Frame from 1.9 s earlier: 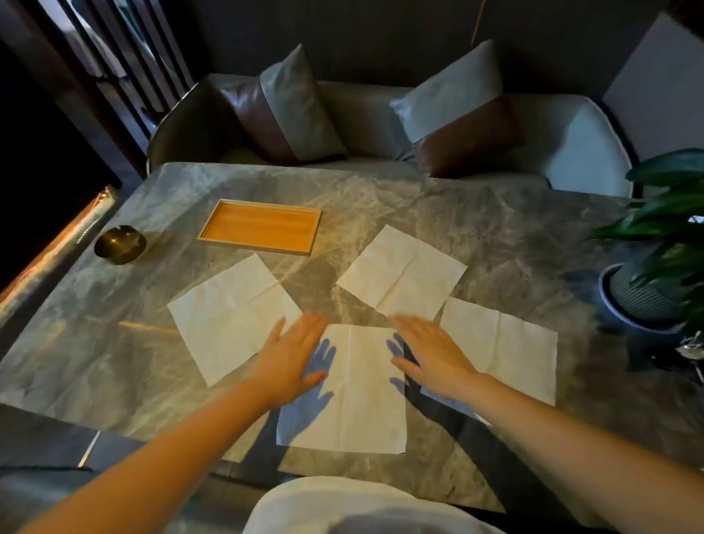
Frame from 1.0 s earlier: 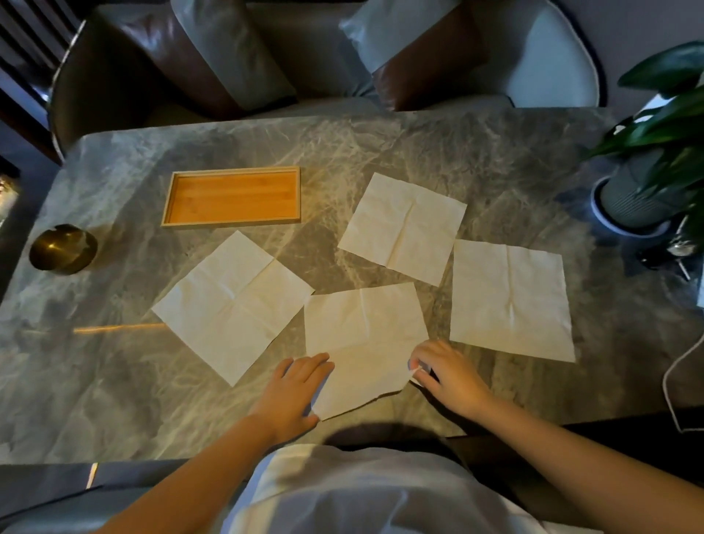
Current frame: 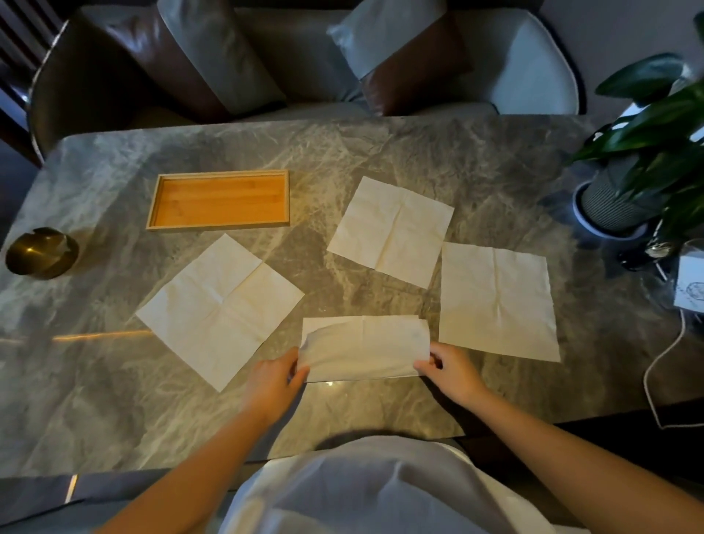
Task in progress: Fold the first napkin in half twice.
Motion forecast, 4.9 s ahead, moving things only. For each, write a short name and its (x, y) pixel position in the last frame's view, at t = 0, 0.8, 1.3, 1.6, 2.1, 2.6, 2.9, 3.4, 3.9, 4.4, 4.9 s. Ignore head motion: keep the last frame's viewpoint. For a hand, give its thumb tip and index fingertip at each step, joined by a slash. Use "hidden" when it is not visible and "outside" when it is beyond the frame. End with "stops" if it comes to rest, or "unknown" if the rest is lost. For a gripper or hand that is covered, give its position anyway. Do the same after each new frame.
white paper napkin: (364, 349) (363, 347) (360, 340) (360, 343) (350, 327) (350, 343) (347, 345) (346, 340) (350, 342) (350, 336) (347, 334)
left hand: (306, 362)/(302, 362) (301, 360)/(300, 359) (343, 372)/(350, 331) (317, 373)/(318, 323) (339, 373)/(341, 325) (329, 384)/(338, 331) (329, 383)/(338, 331) (317, 360)/(334, 337) (314, 371)/(329, 360) (320, 353)/(317, 364) (317, 349)/(316, 363)
right hand: (413, 363)/(412, 362) (418, 360)/(426, 345) (377, 363)/(368, 326) (403, 369)/(399, 329) (390, 357)/(385, 338) (390, 380)/(375, 354) (381, 368)/(371, 357) (383, 358)/(376, 359) (375, 373)/(367, 344) (374, 356)/(382, 368) (375, 355)/(387, 365)

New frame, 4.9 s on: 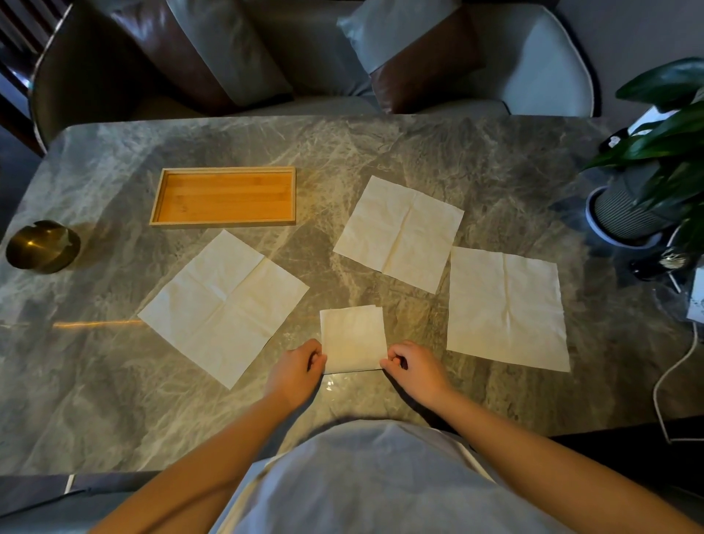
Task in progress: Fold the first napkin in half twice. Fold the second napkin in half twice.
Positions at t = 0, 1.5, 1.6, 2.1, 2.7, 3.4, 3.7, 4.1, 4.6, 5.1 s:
left hand: (321, 353)/(320, 368) (334, 368)/(330, 322) (332, 368)/(328, 321) (332, 371)/(326, 323) (361, 357)/(343, 308) (488, 340)/(475, 287) (495, 347)/(486, 296) (490, 354)/(476, 302) (473, 349)/(476, 316) (472, 335)/(474, 333)
right hand: (380, 361)/(392, 371) (378, 367)/(367, 319) (383, 367)/(371, 319) (381, 370)/(371, 318) (390, 353)/(390, 307) (503, 335)/(513, 295) (525, 341)/(535, 299) (536, 364)/(535, 328) (560, 327)/(559, 331) (564, 353)/(559, 334)

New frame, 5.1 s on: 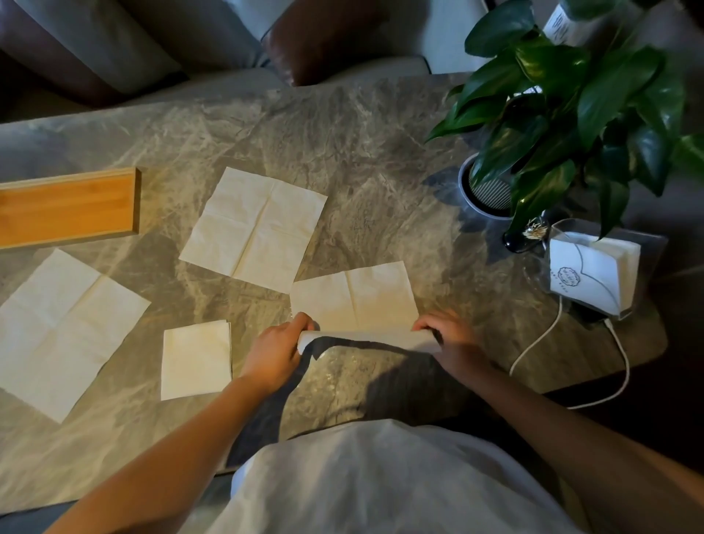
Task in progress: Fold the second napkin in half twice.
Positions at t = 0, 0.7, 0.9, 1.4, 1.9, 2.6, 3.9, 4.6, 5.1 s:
white paper napkin: (356, 309) (358, 322) (358, 321) (358, 321) (356, 322) (348, 321) (362, 326) (355, 320) (351, 322)
left hand: (312, 338)/(313, 336) (301, 343)/(300, 338) (304, 329)/(302, 338) (298, 323)/(293, 341) (296, 329)/(291, 343) (307, 338)/(305, 312) (339, 337)/(350, 308) (329, 330)/(337, 326) (319, 345)/(334, 335)
right hand: (418, 343)/(413, 324) (420, 331)/(419, 317) (413, 323)/(414, 319) (414, 318)/(421, 324) (412, 332)/(421, 322) (381, 326)/(379, 298) (400, 371)/(399, 354) (369, 364)/(375, 347) (384, 361)/(376, 314)

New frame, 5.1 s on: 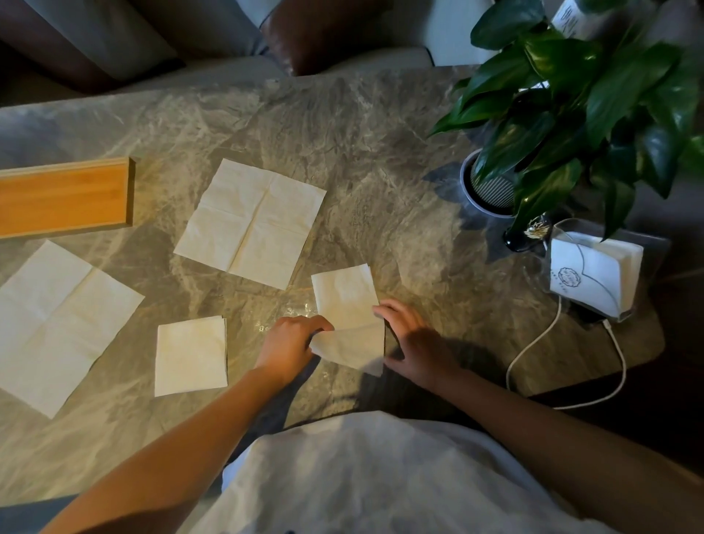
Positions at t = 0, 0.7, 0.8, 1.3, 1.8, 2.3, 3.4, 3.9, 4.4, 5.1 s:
white paper napkin: (349, 319) (358, 314) (359, 314) (355, 318) (351, 317) (352, 317) (356, 318) (358, 317) (360, 319) (290, 340)
left hand: (317, 343)/(331, 332) (326, 327)/(322, 343) (327, 326)/(322, 343) (324, 324)/(318, 340) (349, 338)/(342, 304) (352, 337)/(345, 298) (340, 343)/(326, 296) (355, 343)/(329, 318) (332, 326)/(346, 324) (265, 348)/(276, 343)
right hand: (382, 360)/(375, 312) (384, 329)/(386, 324) (384, 329)/(386, 321) (383, 329)/(387, 315) (353, 339)/(354, 299) (355, 342)/(355, 298) (378, 343)/(373, 294) (376, 346)/(374, 296) (379, 344)/(373, 293) (310, 333)/(310, 333)

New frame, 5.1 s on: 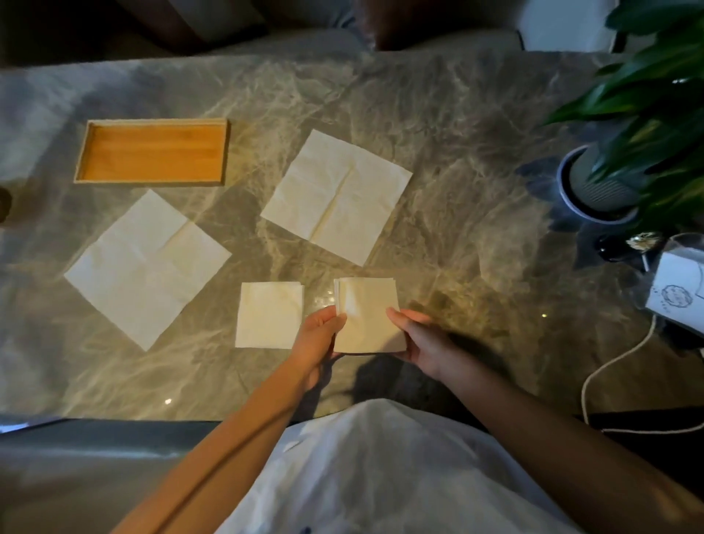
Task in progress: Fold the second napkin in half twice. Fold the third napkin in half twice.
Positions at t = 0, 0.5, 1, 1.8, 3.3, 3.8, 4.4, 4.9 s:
white paper napkin: (367, 315) (279, 316) (274, 316) (273, 312) (334, 319) (330, 323) stops
white paper napkin: (148, 266) (148, 266) (148, 266) (148, 266) (148, 266) (151, 265) (179, 286) (189, 306)
left hand: (345, 319)/(356, 315) (240, 318)/(244, 322) (232, 314)/(238, 315) (252, 339)/(251, 298) (270, 370)/(295, 330) (179, 325)/(199, 307) (122, 337)/(128, 319) (141, 392)/(143, 316)
right hand: (386, 311)/(383, 312) (296, 318)/(301, 315) (290, 317)/(302, 307) (275, 334)/(279, 295) (323, 346)/(316, 319) (291, 338)/(286, 310) (191, 349)/(185, 315) (225, 322)/(220, 324)

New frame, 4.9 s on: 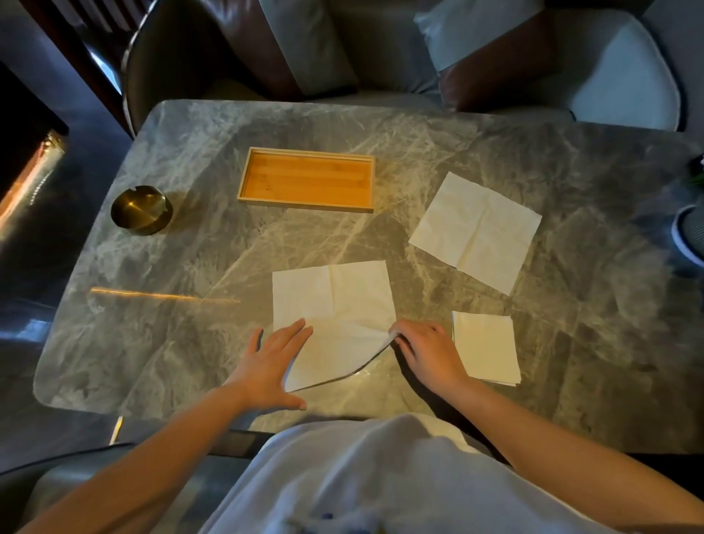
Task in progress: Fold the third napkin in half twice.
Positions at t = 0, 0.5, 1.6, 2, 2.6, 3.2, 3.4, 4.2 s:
white paper napkin: (333, 323) (357, 324) (365, 319) (364, 317) (362, 315) (373, 305) (372, 310) (365, 320)
left hand: (309, 404)/(308, 327) (309, 346)/(316, 339) (309, 330)/(299, 343) (358, 336)/(360, 304) (323, 333)/(319, 300) (344, 340)/(353, 309) (347, 357)/(355, 319) (336, 335)/(345, 332)
right hand: (397, 337)/(392, 339) (417, 351)/(411, 339) (424, 324)/(430, 310) (372, 331)/(364, 298) (393, 335)/(390, 297) (394, 354)/(390, 323) (393, 334)/(390, 326) (392, 352)/(389, 342)

